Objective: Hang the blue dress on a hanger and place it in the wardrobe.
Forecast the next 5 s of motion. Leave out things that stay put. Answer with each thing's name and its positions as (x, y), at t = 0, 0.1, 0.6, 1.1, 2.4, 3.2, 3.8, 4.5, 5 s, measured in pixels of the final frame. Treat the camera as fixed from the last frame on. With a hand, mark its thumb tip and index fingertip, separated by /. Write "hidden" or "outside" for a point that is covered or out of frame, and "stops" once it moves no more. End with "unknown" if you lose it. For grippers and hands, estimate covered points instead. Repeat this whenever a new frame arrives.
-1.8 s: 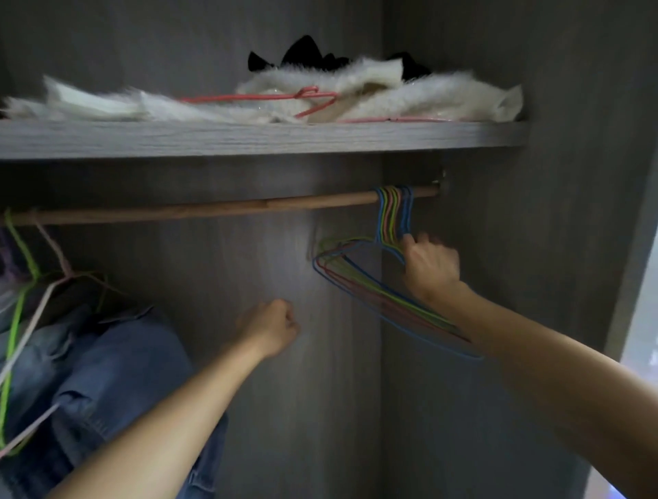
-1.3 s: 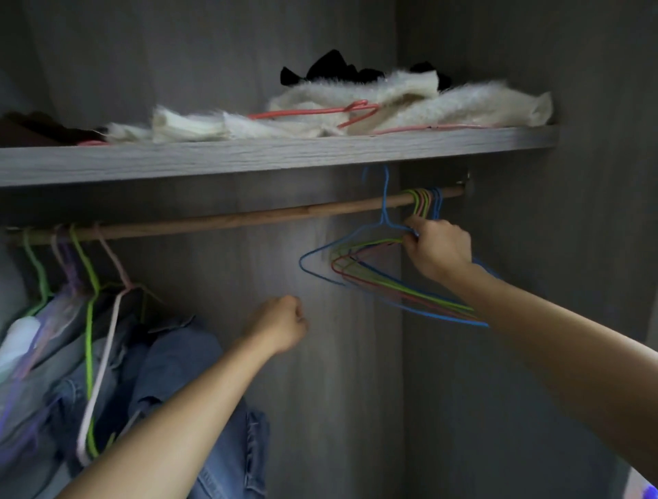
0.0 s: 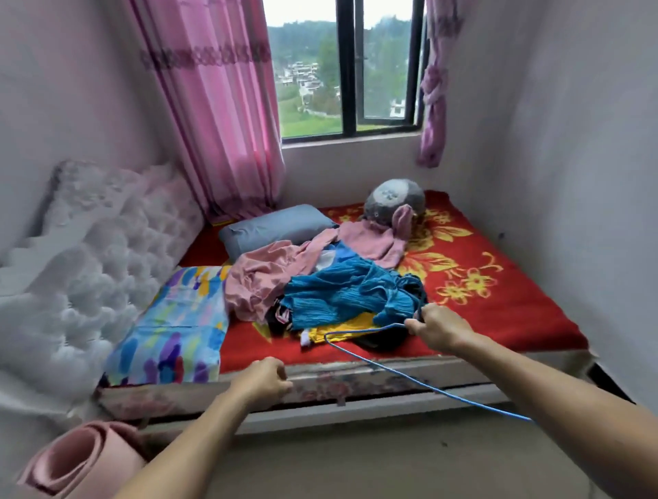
blue wire hanger: (416, 355) (438, 344) (477, 282) (472, 273) (433, 281) (433, 281) (433, 281) (433, 281) (425, 285)
blue dress: (350, 290) (350, 290) (350, 290) (350, 290) (362, 272) (354, 209) (367, 243) (377, 296) (377, 309)
left hand: (292, 383)/(287, 387) (315, 360)/(310, 364) (368, 279)/(366, 279) (386, 277)/(384, 279) (352, 248)/(352, 246) (305, 151)/(310, 150) (315, 159)/(314, 157) (340, 250)/(344, 248) (342, 271)/(344, 269)
right hand: (403, 320)/(422, 335) (425, 315)/(438, 329) (474, 274)/(477, 276) (466, 267)/(464, 272) (411, 246)/(409, 244) (390, 126)/(388, 132) (394, 119)/(396, 134) (400, 258)/(404, 257) (401, 284)/(406, 286)

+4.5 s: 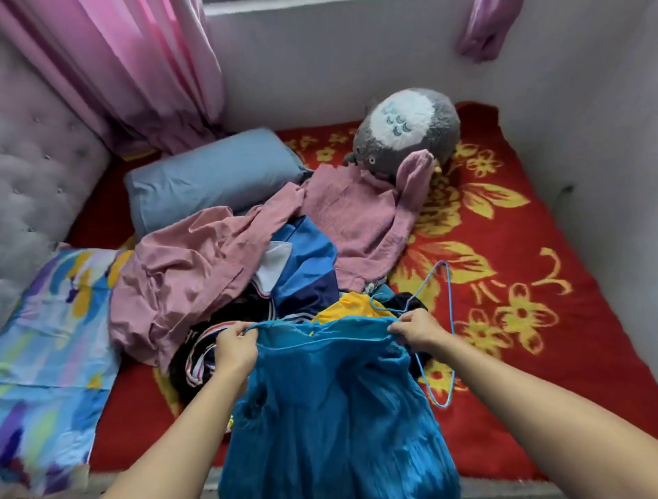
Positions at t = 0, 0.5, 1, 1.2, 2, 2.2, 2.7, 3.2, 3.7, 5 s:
blue wire hanger: (436, 319) (432, 317) (363, 259) (373, 276) (284, 298) (279, 292) (278, 317) (263, 284) (153, 252) hidden
blue dress: (334, 412) (340, 416) (338, 410) (336, 407) (335, 418) (329, 423) (340, 415) (318, 390) (306, 354) outside
left hand: (258, 332)/(265, 330) (280, 330)/(283, 328) (271, 298)/(275, 295) (264, 294)/(269, 293) (267, 314)/(256, 333) (261, 314)/(242, 340) (252, 334)/(231, 354) (228, 305)/(211, 326) (111, 309)/(117, 331) unknown
right hand: (390, 332)/(398, 339) (393, 320)/(403, 317) (371, 251)/(374, 267) (365, 257)/(382, 278) (344, 329)/(364, 335) (313, 378)/(336, 382) (394, 298)/(385, 293) (311, 276)/(308, 289) (221, 240)/(242, 262) unknown

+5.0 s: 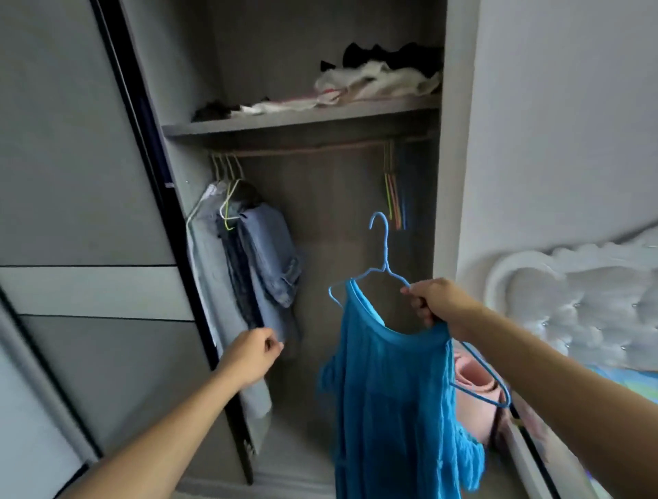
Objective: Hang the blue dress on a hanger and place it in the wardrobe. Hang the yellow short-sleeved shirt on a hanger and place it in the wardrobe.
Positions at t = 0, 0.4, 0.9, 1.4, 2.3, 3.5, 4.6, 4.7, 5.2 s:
blue wire hanger: (389, 278) (314, 224) (285, 167) (265, 179) (270, 174) hidden hidden hidden hidden
blue dress: (396, 406) (330, 353) (318, 282) (318, 294) (303, 281) (303, 281) hidden hidden hidden
green wire hanger: (394, 190) (394, 190) (394, 190) (394, 190) (398, 192) (405, 371) hidden hidden hidden
left hand: (283, 343)/(275, 352) (256, 294)/(251, 298) (244, 217)/(242, 218) (228, 197)/(231, 199) (325, 199)/(326, 197) (347, 310)/(350, 310) outside outside outside
right hand: (410, 291)/(402, 299) (326, 230)/(323, 240) (300, 177)/(298, 177) (269, 192)/(271, 192) (389, 185)/(391, 176) (399, 350)/(407, 345) unknown

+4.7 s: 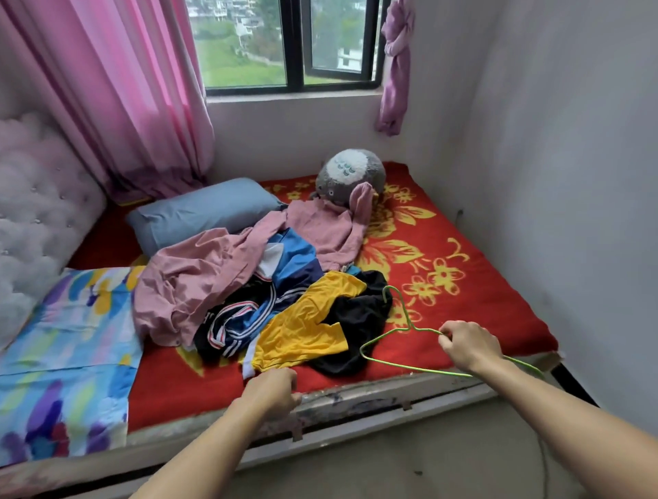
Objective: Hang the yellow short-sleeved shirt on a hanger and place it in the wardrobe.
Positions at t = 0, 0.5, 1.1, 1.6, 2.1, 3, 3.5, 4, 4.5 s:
green wire hanger: (427, 348) (426, 273) (389, 281) (389, 295) stops
yellow short-sleeved shirt: (303, 324) (303, 324) (303, 324) (303, 324) (315, 323) (314, 309) (323, 311) (318, 305) (309, 312)
left hand: (302, 393)/(294, 390) (325, 311)/(321, 311) (333, 306)/(329, 309) (273, 343)/(269, 343) (255, 366)/(252, 363) (282, 282)/(285, 278) (292, 299)/(285, 295) (277, 303)/(282, 299) (251, 340)/(259, 327)
right hand: (441, 333)/(437, 331) (434, 264)/(432, 267) (395, 290)/(392, 290) (324, 322)/(322, 320) (300, 337)/(302, 337) (277, 318)/(287, 314) (341, 298)/(336, 302) (321, 289)/(318, 291) (324, 307)/(319, 307)

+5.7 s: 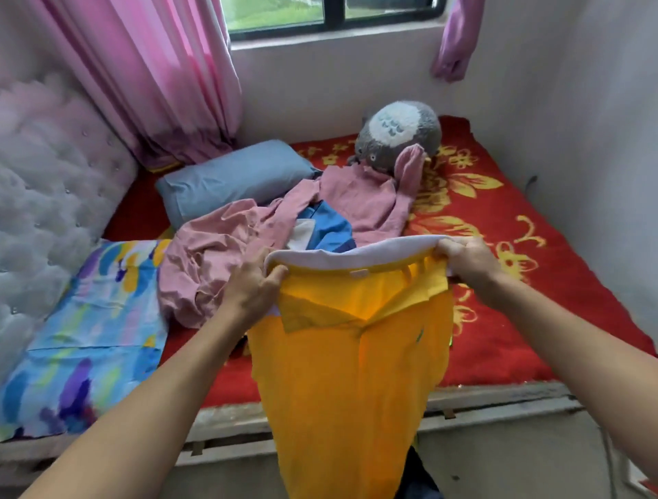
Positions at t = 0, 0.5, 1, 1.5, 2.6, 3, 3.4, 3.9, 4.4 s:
green wire hanger: (437, 285) (437, 285) (437, 278) (417, 226) (379, 275) (356, 279) (361, 282) (354, 269) (356, 278)
yellow short-sleeved shirt: (352, 360) (387, 312) (381, 319) (379, 313) (370, 308) (364, 302) (365, 316) stops
left hand: (283, 265)/(289, 263) (338, 272)/(336, 281) (341, 284)/(340, 289) (335, 263)/(334, 270) (332, 268)/(331, 277) (338, 259)/(337, 270) (345, 270)/(339, 283) (334, 268)/(332, 277) (342, 274)/(329, 287)
right hand: (437, 248)/(434, 260) (410, 269)/(409, 270) (413, 281)/(421, 269) (406, 214)/(410, 225) (375, 260)/(388, 267) (351, 272)/(356, 274) (388, 285)/(393, 282) (413, 289)/(411, 286) (420, 290)/(416, 286)

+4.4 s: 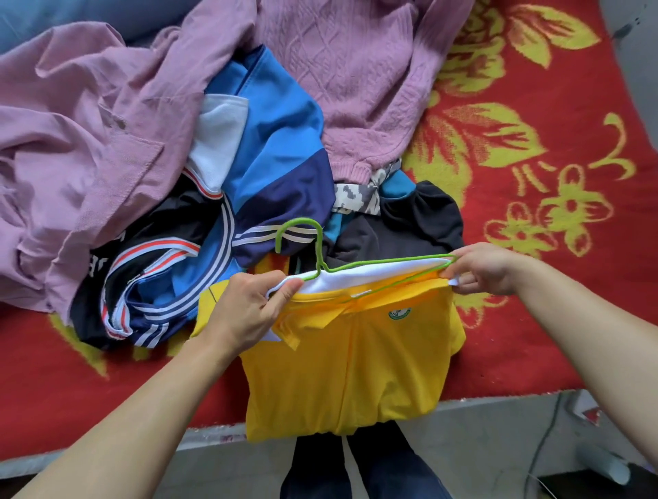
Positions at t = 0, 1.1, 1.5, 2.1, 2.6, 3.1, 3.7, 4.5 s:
green wire hanger: (329, 270) (300, 287) (346, 276) (313, 238) hidden hidden hidden hidden
yellow short-sleeved shirt: (339, 350) (333, 363) (338, 355) (313, 399) hidden hidden hidden hidden
left hand: (299, 279)/(271, 305) (314, 295)/(285, 288) (233, 292)/(238, 301) (212, 255)/(220, 259) unknown
right hand: (443, 281)/(437, 271) (370, 286)/(354, 254) (403, 275)/(418, 289) (377, 260)/(368, 212) unknown

